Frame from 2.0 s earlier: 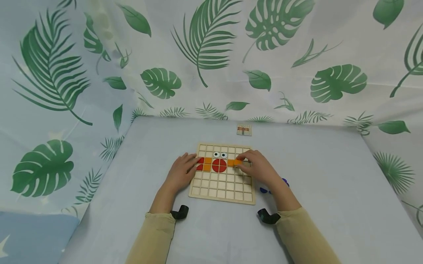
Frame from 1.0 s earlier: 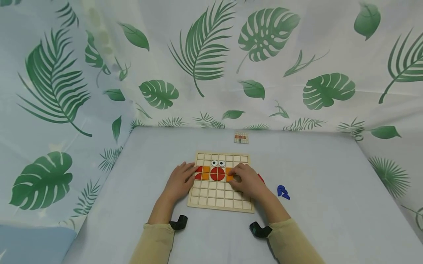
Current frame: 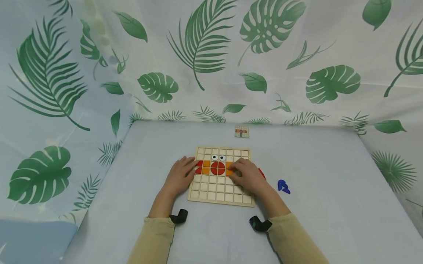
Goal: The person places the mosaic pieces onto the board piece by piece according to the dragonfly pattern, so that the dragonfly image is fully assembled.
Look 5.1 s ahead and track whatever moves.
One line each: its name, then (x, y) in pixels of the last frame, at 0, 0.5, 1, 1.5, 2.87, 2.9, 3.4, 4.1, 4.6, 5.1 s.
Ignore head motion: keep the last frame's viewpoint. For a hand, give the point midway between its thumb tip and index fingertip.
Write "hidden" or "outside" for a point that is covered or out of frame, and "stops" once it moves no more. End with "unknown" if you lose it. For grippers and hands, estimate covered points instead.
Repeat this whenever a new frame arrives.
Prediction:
red quarter-circle tile: hidden hidden hidden (258, 171) (261, 165) (261, 165) (262, 165) (262, 165) (257, 163) (242, 162)
right hand: (236, 173) (238, 170) (257, 165) (262, 170) (268, 163) (268, 163) (267, 167) (266, 167) (261, 164) (245, 163)

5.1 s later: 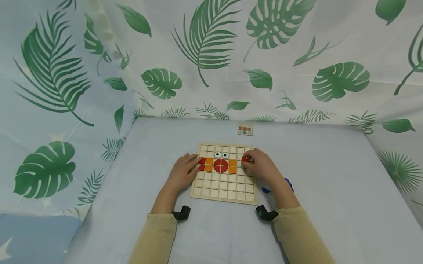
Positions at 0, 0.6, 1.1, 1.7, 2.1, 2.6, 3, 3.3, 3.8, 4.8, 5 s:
right hand: (249, 161) (245, 163) (244, 163) (247, 160) (260, 162) (272, 175) stops

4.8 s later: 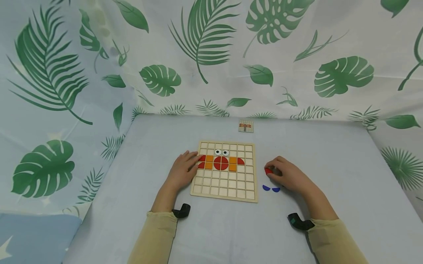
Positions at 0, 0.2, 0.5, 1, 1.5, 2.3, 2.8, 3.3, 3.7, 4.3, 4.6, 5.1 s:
red quarter-circle tile: (268, 171) (268, 171) (268, 170) (265, 168) (250, 164) (241, 167) stops
right hand: (273, 171) (273, 171) (273, 171) (269, 169) (254, 166) (245, 168) (245, 168) (247, 167) (259, 166) (278, 181) (283, 187) (284, 185)

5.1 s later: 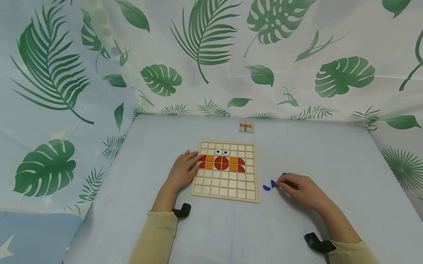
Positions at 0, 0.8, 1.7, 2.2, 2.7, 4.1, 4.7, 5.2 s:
blue semicircle tile: (273, 184) (273, 184) (273, 183) (275, 181) (270, 178) (226, 170) (224, 172) (223, 174)
right hand: (284, 185) (279, 183) (278, 182) (279, 181) (275, 179) (230, 171) stops

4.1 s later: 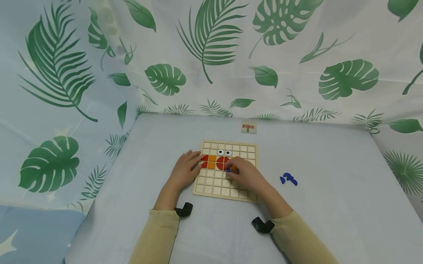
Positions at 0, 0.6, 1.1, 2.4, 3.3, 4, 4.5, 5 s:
right hand: (233, 171) (230, 174) (232, 172) (240, 169) (276, 178) (274, 186) stops

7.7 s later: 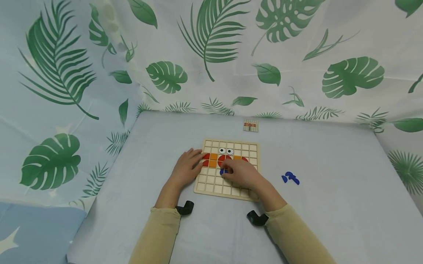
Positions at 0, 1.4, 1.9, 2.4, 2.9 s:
right hand: (229, 173) (244, 164) (279, 164) (303, 173) (305, 176)

